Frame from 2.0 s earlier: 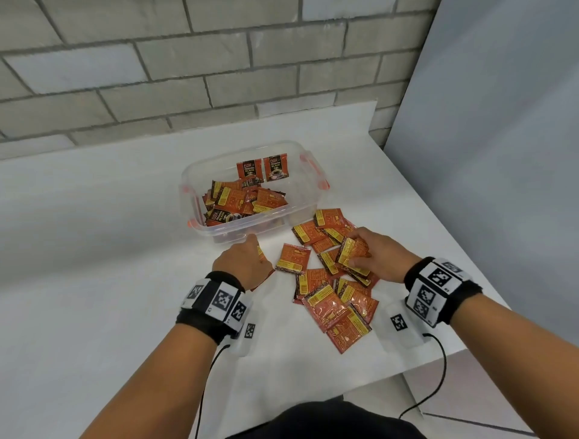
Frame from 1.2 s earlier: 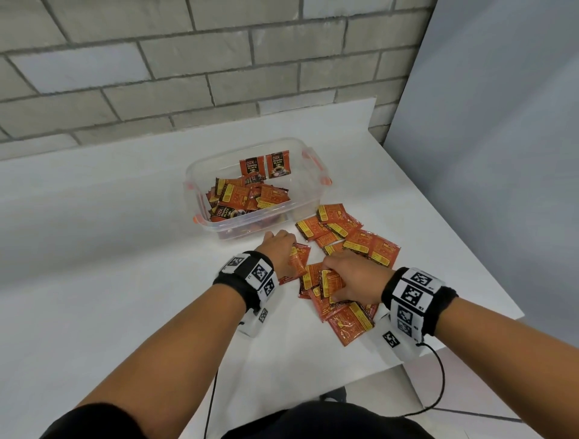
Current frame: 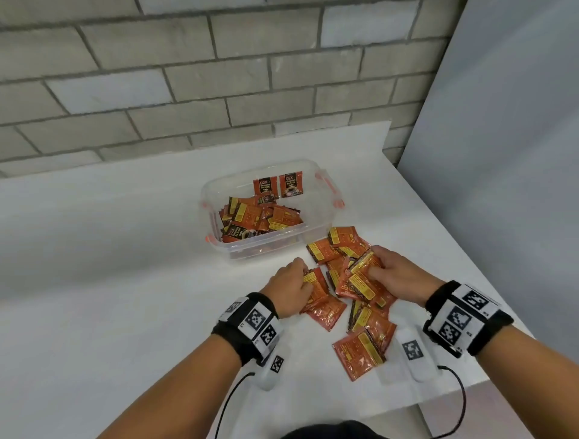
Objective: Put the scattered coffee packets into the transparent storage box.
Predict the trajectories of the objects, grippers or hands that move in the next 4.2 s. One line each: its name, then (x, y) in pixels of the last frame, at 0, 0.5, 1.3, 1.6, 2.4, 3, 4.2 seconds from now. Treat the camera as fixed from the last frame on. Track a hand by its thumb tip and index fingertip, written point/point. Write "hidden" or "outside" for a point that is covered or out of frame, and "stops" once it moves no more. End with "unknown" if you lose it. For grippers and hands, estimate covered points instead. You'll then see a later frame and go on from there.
small bunch of orange coffee packets: (315, 287) (238, 216) (241, 227) stops
small bunch of orange coffee packets: (364, 276) (281, 203) (293, 199) stops
small bunch of orange coffee packets: (327, 311) (327, 311) (327, 311) (326, 304) (346, 283) (338, 293) (329, 285)
small bunch of orange coffee packets: hidden hidden (374, 268) (374, 268) (384, 265) (393, 283) (391, 279)
left hand: (312, 280)/(307, 275) (228, 217)/(225, 205) (301, 272)/(299, 263) (325, 310)/(315, 285) (346, 294)/(347, 269) (342, 303)/(332, 275) (333, 290)/(331, 270)
right hand: (365, 270)/(355, 263) (279, 198)/(287, 177) (367, 217)/(366, 212) (381, 267)/(387, 250) (388, 267)/(391, 261) (388, 289)/(400, 274) (388, 282)/(393, 274)

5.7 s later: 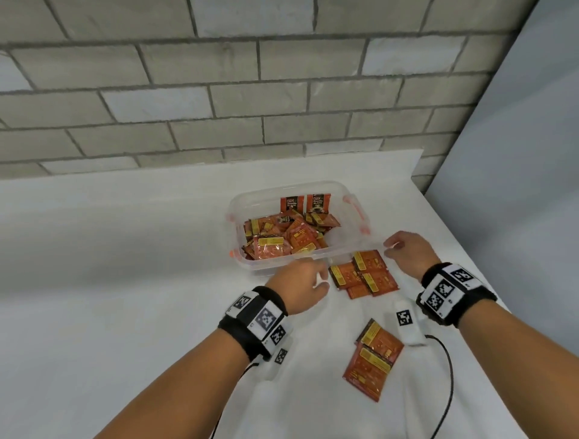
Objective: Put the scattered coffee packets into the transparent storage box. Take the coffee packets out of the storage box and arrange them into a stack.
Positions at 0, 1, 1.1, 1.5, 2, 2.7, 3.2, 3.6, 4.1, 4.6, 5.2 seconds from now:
transparent storage box: (298, 226) (298, 226) (298, 226) (298, 226) (298, 226) (298, 226) (298, 226) (298, 226) (298, 226) (303, 234) (312, 285)
small bunch of orange coffee packets: (345, 275) (350, 298) (352, 297) (352, 298) (370, 366) (365, 365) (325, 317) (255, 221) (270, 242) (268, 252) (268, 252)
small bunch of orange coffee packets: (369, 261) (392, 273) (397, 273) (389, 300) (388, 328) (372, 340) (371, 326) (327, 225) (296, 232) hidden hidden
left hand: (328, 279)/(325, 274) (350, 314)/(335, 275) (355, 310)/(335, 277) (357, 317)/(338, 288) (367, 391)/(380, 348) (361, 388)/(370, 340) (333, 332)/(324, 315) (251, 220)/(253, 222) (261, 245)/(251, 226) (251, 247)/(235, 223) (249, 292)/(227, 267)
right hand: (385, 251)/(385, 247) (388, 289)/(394, 271) (391, 287)/(397, 270) (388, 313)/(396, 291) (388, 351)/(387, 332) (378, 353)/(352, 330) (372, 328)/(371, 316) (334, 223)/(330, 211) (294, 241)/(300, 219) (304, 248)/(306, 225) (324, 266)/(338, 257)

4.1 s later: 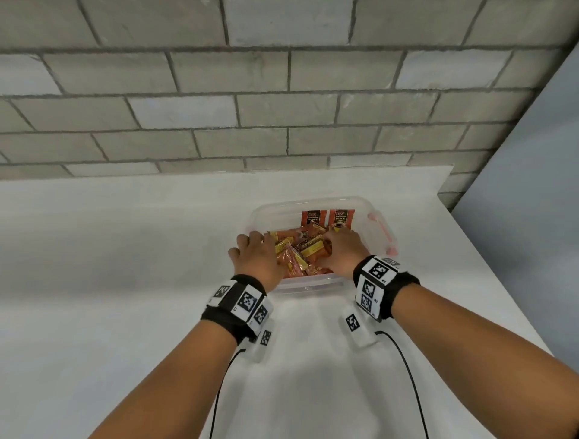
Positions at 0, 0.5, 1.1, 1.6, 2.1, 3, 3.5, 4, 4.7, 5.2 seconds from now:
transparent storage box: (320, 243) (326, 253) (336, 310) (351, 338) stops
left hand: (281, 263)/(272, 241) (271, 265)/(256, 238) (270, 315)/(246, 286) (279, 345)/(267, 314) (278, 347)/(266, 318) (277, 347)/(262, 314) stops
right hand: (316, 260)/(323, 236) (328, 269)/(329, 244) (352, 294)/(364, 281) (327, 351)/(333, 318) (362, 287)/(376, 283) (355, 317)/(372, 316) (340, 315)/(362, 314) (334, 311)/(352, 315) (320, 303)/(335, 312) (305, 295)/(319, 304)

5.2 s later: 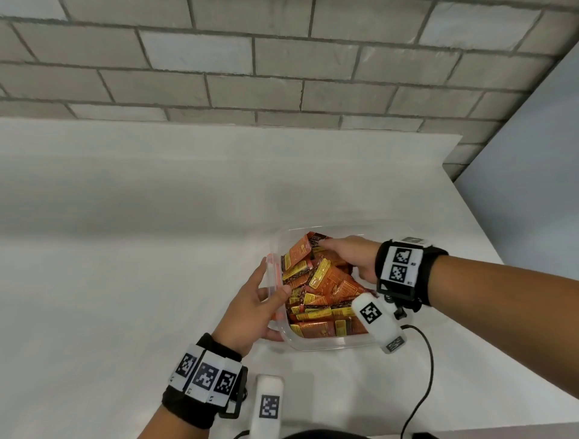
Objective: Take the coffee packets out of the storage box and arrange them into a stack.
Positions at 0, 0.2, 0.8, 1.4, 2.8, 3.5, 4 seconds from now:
right hand: (315, 243)/(325, 255) (356, 249)/(373, 259) (323, 255)/(330, 280) (321, 257)/(329, 281) (330, 234)/(337, 257) (346, 253)/(351, 276) (319, 255)/(329, 275)

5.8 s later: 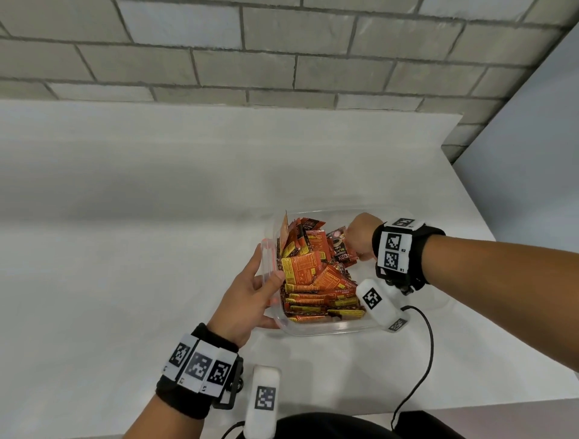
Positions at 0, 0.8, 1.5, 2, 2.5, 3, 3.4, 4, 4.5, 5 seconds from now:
stack of orange coffee packets: hidden hidden hidden hidden (335, 285) (338, 288) (337, 290) (352, 287) (391, 259) (411, 239)
left hand: (285, 269)/(270, 237) (284, 269)/(265, 237) (282, 268)/(265, 237) (283, 268)/(265, 237) (282, 270)/(266, 240) (280, 271)/(263, 240) (307, 290)/(268, 239) (303, 287)/(270, 240) (271, 225)/(237, 190) (421, 245)/(419, 223)
right hand: (343, 241)/(348, 241) (306, 205)/(313, 234) (339, 240)/(346, 266) (322, 246)/(318, 280) (342, 303)/(333, 274) (338, 313)/(329, 280) (334, 315)/(320, 278) (351, 304)/(350, 284) (390, 266)/(384, 251) (409, 245)/(391, 227)

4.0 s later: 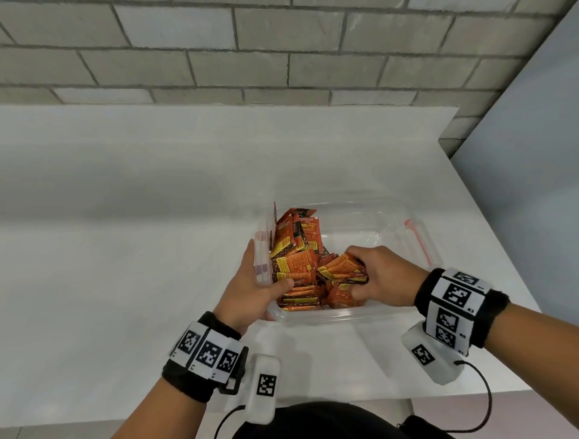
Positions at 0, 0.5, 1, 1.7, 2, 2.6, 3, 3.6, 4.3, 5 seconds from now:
stack of orange coffee packets: (343, 276) (379, 247) (395, 225) (349, 217) (345, 217) (351, 222) (350, 219) (362, 217) (373, 215) (388, 210)
left hand: (295, 277)/(264, 233) (259, 214)/(228, 182) (403, 230)/(403, 210) (340, 215)/(355, 203) (339, 221)/(344, 201) (338, 230)/(339, 210) (330, 216)/(340, 207) (350, 226)/(350, 211) (344, 228)/(358, 215) (342, 206)/(350, 201)
right hand: (343, 292)/(341, 273) (378, 254)/(371, 239) (394, 231)/(376, 214) (355, 235)/(356, 186) (360, 223)/(358, 207) (377, 223)/(372, 209) (372, 220)/(361, 204) (384, 214)/(373, 200) (385, 213)/(374, 197) (401, 209)/(395, 193)

